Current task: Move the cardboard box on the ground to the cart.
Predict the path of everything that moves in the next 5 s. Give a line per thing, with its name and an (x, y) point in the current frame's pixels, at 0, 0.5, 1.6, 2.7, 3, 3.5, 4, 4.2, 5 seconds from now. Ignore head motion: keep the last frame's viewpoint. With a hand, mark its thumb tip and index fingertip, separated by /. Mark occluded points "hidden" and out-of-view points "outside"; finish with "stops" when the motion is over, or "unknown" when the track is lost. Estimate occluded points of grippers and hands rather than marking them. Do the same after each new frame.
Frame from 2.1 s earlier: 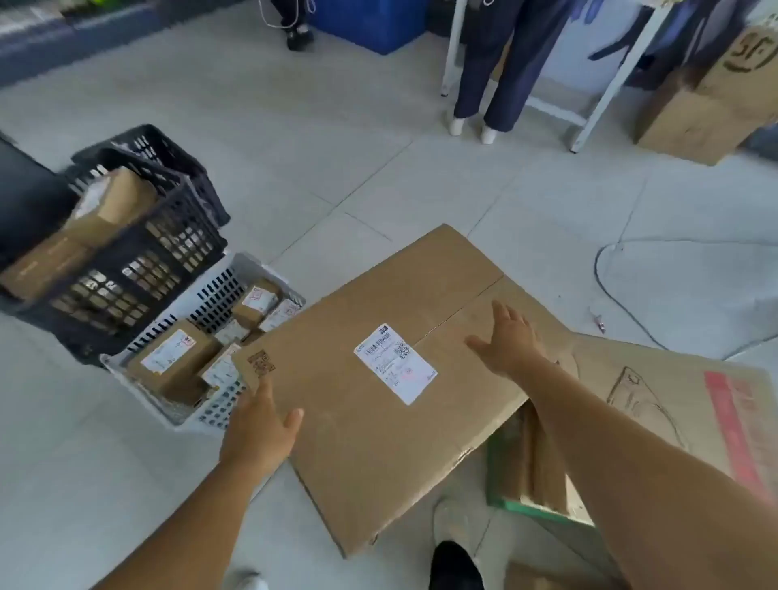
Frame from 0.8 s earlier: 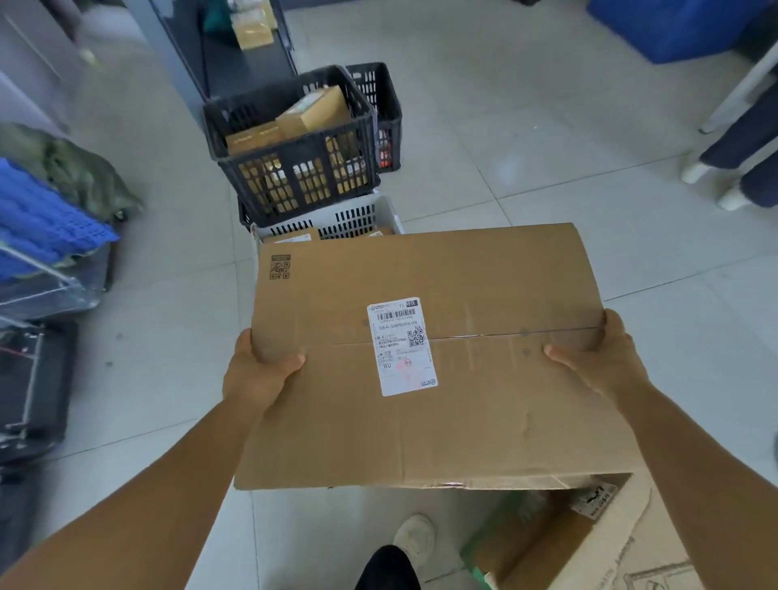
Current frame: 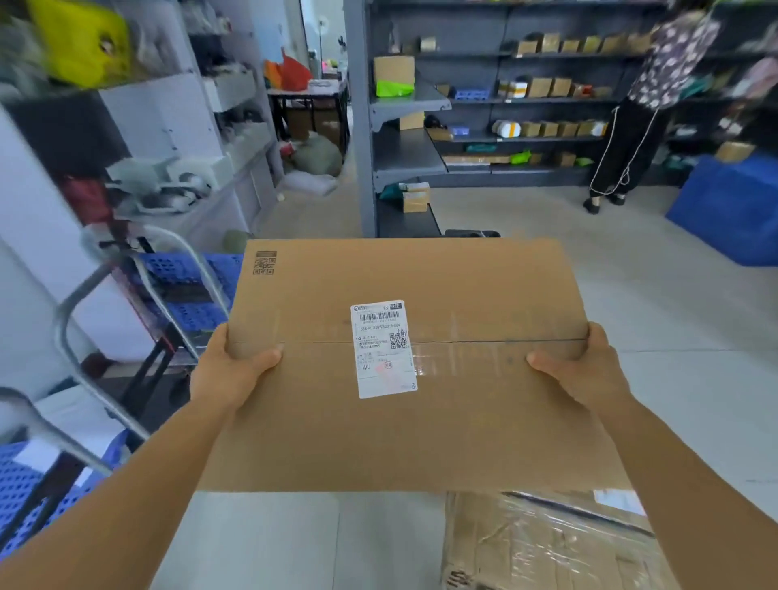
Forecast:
flat plain cardboard box with white label: (411, 355) (250, 280) hidden hidden hidden outside outside outside outside
left hand: (279, 346)/(242, 327) (61, 299)/outside unknown
right hand: (525, 353)/(573, 329) (374, 250)/(420, 222) outside outside outside outside outside outside outside

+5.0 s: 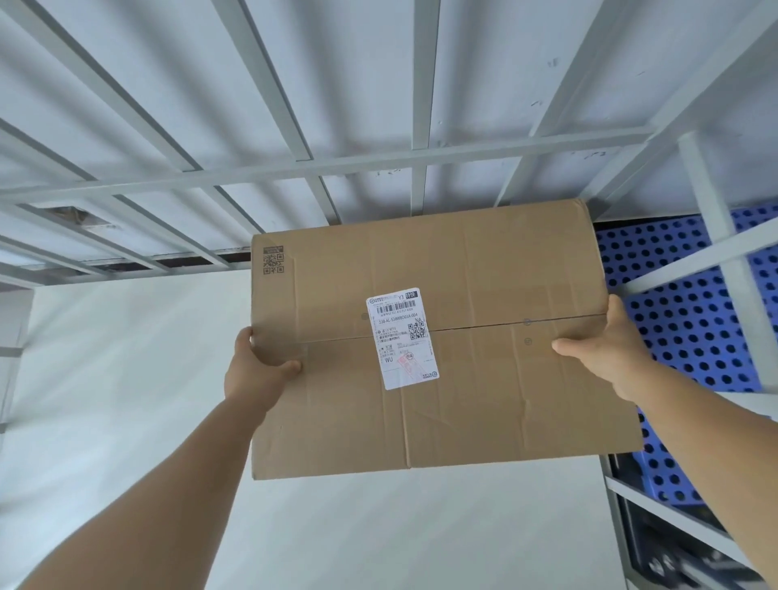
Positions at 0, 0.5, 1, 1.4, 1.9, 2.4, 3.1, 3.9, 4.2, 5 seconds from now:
flat plain cardboard box with white label: (432, 338) (433, 330) (420, 320) stops
left hand: (296, 364)/(259, 331) (301, 355)/(263, 321) (344, 367)/(297, 301) unknown
right hand: (550, 342)/(608, 294) (550, 335)/(607, 288) (553, 360)/(605, 271) outside unknown

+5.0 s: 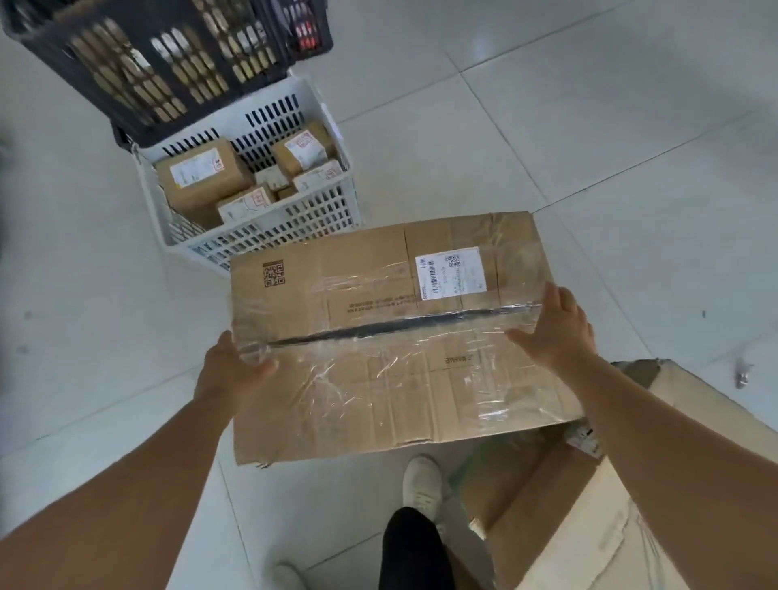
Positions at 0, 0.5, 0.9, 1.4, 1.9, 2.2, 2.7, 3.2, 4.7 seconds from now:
worn cardboard box wrapped in clear tape: (395, 335) (401, 335) (354, 336) outside hidden hidden hidden hidden hidden
left hand: (276, 362)/(234, 339) (290, 364)/(247, 342) (212, 382)/(169, 357) outside unknown
right hand: (504, 330)/(550, 281) (500, 336)/(547, 283) (476, 330)/(517, 268) (238, 330)/(314, 201) outside unknown

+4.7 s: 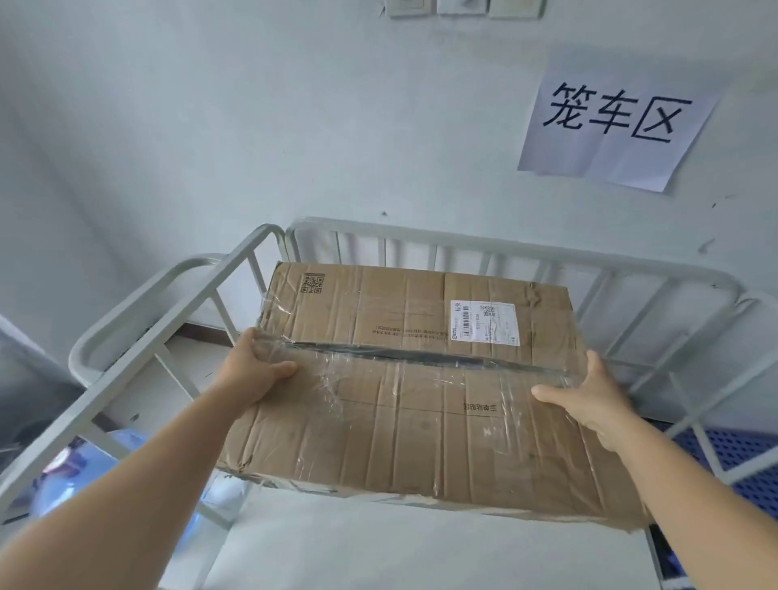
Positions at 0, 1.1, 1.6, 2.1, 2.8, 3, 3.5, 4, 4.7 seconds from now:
worn cardboard box wrapped in clear tape: (423, 380) (358, 384) (366, 382) (377, 388) (375, 379) (375, 379) (375, 379) (375, 379) hidden
left hand: (299, 364)/(268, 336) (285, 374)/(266, 356) (301, 376)/(286, 360) (314, 386)/(302, 366) (348, 380)/(340, 356) (366, 375)/(362, 347) (413, 395)/(420, 355) outside/(655, 527) unknown
right hand: (531, 392)/(586, 352) (422, 403)/(465, 383) (421, 398)/(459, 381) (425, 406)/(460, 391) (417, 396)/(439, 373) (414, 385)/(435, 360) (454, 420)/(487, 380) outside unknown

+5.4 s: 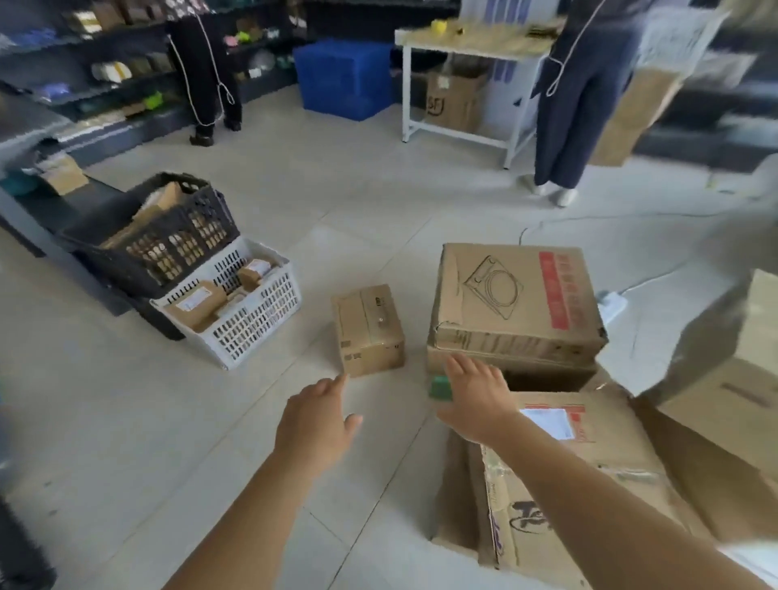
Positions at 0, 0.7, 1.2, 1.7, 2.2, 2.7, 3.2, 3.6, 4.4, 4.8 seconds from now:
cardboard box with red 40 and green print: (732, 371) (732, 371) (732, 371) (732, 371) outside outside outside (634, 286) (122, 530) hidden
left hand: (359, 403)/(342, 360) (530, 405)/(517, 367) (715, 367)/(697, 329) outside outside/(741, 298) outside/(733, 286) (708, 290)/(644, 234) (552, 329)/(466, 269) unknown
right hand: (435, 398)/(441, 346) (625, 442)/(656, 405) outside outside outside outside outside outside (434, 426)/(420, 295) unknown

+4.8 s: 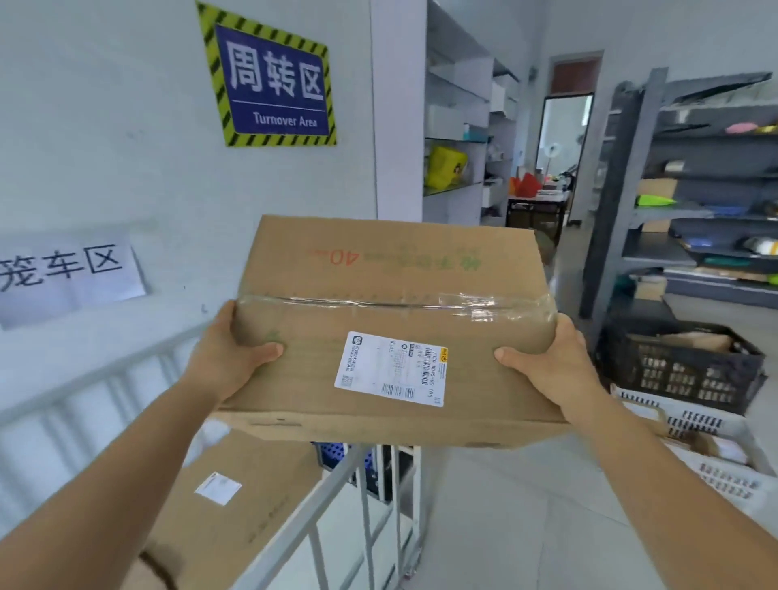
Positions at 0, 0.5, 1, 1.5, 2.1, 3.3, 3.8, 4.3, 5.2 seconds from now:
cardboard box with red 40 and green print: (395, 328) (285, 362) (287, 409) (326, 466) (329, 505) (326, 513) (326, 513) (326, 513) hidden
left hand: (286, 345)/(239, 299) (185, 401)/(147, 377) (218, 458)/(178, 456) (271, 514)/(236, 524) (296, 574)/(267, 584) (309, 505)/(287, 492) (335, 444)/(322, 418) (446, 445)/(440, 407) outside
right hand: (501, 355)/(544, 326) (366, 346)/(406, 314) (336, 373)/(356, 350) (364, 431)/(375, 407) (371, 477)/(376, 449) (364, 460)/(357, 434) (369, 423)/(377, 396) (479, 449)/(504, 414) outside

